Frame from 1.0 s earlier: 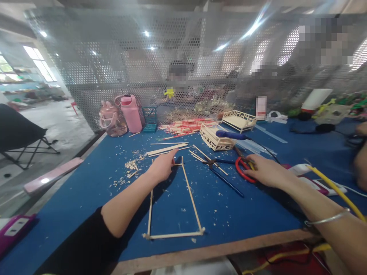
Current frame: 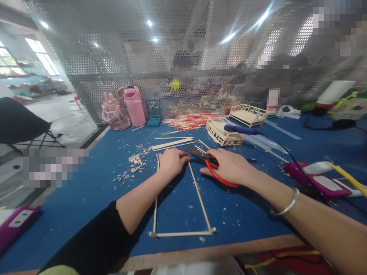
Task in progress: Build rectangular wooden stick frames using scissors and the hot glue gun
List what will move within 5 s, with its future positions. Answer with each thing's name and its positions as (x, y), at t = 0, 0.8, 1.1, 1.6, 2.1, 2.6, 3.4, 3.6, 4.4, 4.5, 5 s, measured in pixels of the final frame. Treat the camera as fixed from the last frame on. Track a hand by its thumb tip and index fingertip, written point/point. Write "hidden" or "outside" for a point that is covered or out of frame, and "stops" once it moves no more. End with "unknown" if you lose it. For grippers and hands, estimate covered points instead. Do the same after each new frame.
rectangular wooden stick frame: (177, 195) (178, 195) (178, 196) (178, 195) (178, 195) (178, 196) (177, 195) (177, 194) (179, 194) (179, 195) (183, 185)
scissors with red and yellow handles: (210, 162) (208, 164) (207, 164) (207, 165) (209, 165) (204, 164) (240, 163) (258, 167) (257, 172) stops
left hand: (188, 158)/(188, 157) (188, 158)/(188, 160) (188, 158)/(188, 162) (188, 158)/(188, 161) (188, 158)/(188, 164) (188, 158)/(188, 163) (189, 159)/(190, 162) (185, 161)/(189, 151) (157, 161)/(159, 150) (159, 163)/(160, 150) (156, 143)/(153, 135)
right hand: (202, 170)/(208, 159) (194, 169)/(206, 162) (193, 168)/(206, 162) (192, 167)/(208, 164) (194, 167)/(209, 165) (187, 166)/(203, 162) (225, 160)/(237, 166) (251, 168)/(258, 168) (200, 161)/(200, 165) (195, 164)/(198, 171) (192, 164)/(197, 173)

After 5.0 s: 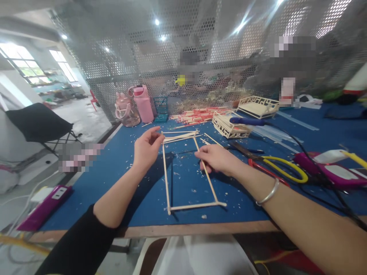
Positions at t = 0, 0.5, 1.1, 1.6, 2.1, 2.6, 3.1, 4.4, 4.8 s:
rectangular wooden stick frame: (186, 171) (207, 131) (208, 128) (205, 133) (198, 158) (194, 161) (195, 161) (195, 162) (191, 163)
left hand: (162, 134)/(159, 127) (251, 231)/(235, 190) (247, 204)/(241, 176) (189, 162)/(181, 146) (169, 161)/(165, 151) (173, 155)/(174, 154) (178, 154)/(176, 156) (181, 197)/(180, 187) (173, 185)/(175, 188)
right hand: (195, 153)/(200, 160) (225, 127)/(225, 129) (225, 125)/(225, 127) (220, 128)/(221, 131) (208, 144)/(210, 147) (201, 146)/(203, 150) (202, 150)/(207, 154) (231, 184)/(228, 180) (217, 183)/(216, 187)

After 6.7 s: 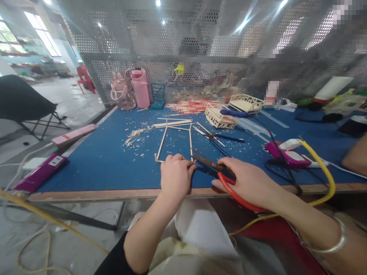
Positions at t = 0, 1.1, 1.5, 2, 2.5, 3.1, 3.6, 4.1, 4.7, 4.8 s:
rectangular wooden stick frame: (176, 145) (165, 148) (158, 149) (163, 145) (170, 138) (170, 142) stops
scissors with red and yellow handles: (222, 173) (226, 147) (217, 137) (222, 137) (225, 136) (207, 143) (182, 164) (177, 164) (177, 165) (183, 160)
left hand: (194, 164)/(192, 167) (173, 174)/(167, 177) (159, 175)/(157, 179) (156, 164)/(159, 173) (141, 149)/(151, 150) (161, 160)/(158, 155) (159, 159)/(161, 162) (158, 160)/(159, 166) (158, 161)/(160, 167) (160, 161)/(158, 158)
right hand: (216, 179)/(216, 168) (216, 149)/(224, 147) (210, 138)/(217, 138) (215, 137)/(223, 135) (216, 135)/(223, 133) (196, 148)/(202, 143) (172, 172)/(181, 161) (165, 173)/(177, 161) (165, 172)/(178, 164) (173, 166)/(182, 161)

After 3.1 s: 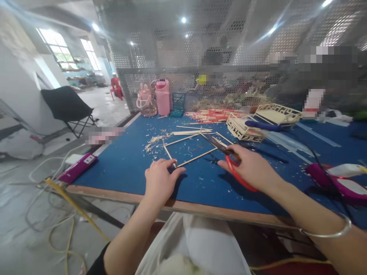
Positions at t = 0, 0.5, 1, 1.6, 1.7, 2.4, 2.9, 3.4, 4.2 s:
rectangular wooden stick frame: (189, 150) (191, 150) (191, 151) (191, 151) (191, 150) (192, 167) (201, 158) stops
scissors with red and yellow handles: (231, 156) (202, 175) (196, 175) (197, 176) (204, 172) (250, 145) (232, 159) (195, 178) (191, 175)
left hand: (180, 168)/(177, 163) (178, 167)/(179, 170) (177, 168)/(176, 174) (176, 168)/(177, 175) (179, 169)/(176, 165) (159, 175)/(158, 177) (173, 167)/(175, 166) (173, 169)/(175, 174) (174, 170)/(175, 174)
right hand: (218, 160)/(224, 155) (190, 183)/(200, 172) (183, 183)/(195, 172) (183, 182)/(196, 175) (192, 177)/(201, 172) (235, 141)/(240, 145) (215, 161)/(218, 156) (184, 187)/(194, 177) (178, 185)/(190, 175)

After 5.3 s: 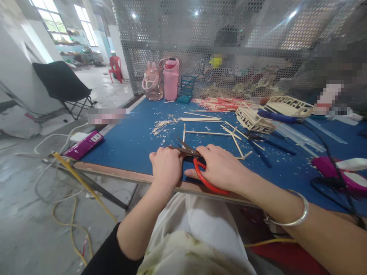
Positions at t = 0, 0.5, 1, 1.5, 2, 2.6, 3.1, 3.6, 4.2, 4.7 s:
right hand: (185, 170)/(197, 157) (184, 168)/(199, 162) (187, 163)/(203, 163) (186, 169)/(201, 161) (185, 168)/(200, 157) (183, 170)/(200, 161) (187, 161)/(203, 155) (184, 169)/(200, 157) stops

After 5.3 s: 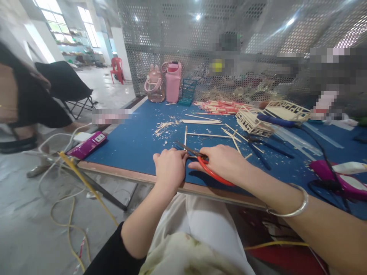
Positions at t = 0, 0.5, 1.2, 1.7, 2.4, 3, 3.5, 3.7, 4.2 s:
rectangular wooden stick frame: (210, 147) (212, 144) (211, 143) (224, 117) (208, 139) (208, 139) (210, 140) (207, 137) (207, 137)
scissors with red and yellow handles: (202, 158) (294, 157) stops
left hand: (186, 154)/(185, 160) (187, 150)/(182, 141) (180, 151)/(181, 147) (191, 105)/(181, 114) (171, 107)/(169, 119) (168, 116)/(168, 114) (185, 131)/(186, 126) (187, 129)/(186, 124) (178, 121)/(179, 118)
right hand: (187, 163)/(202, 164) (273, 154)/(290, 154) (247, 160)/(244, 159) (286, 94)/(268, 115) (262, 101)/(251, 118) (238, 131)/(233, 133) (229, 132)/(226, 128) (229, 129)/(227, 125) (242, 123)/(238, 128)

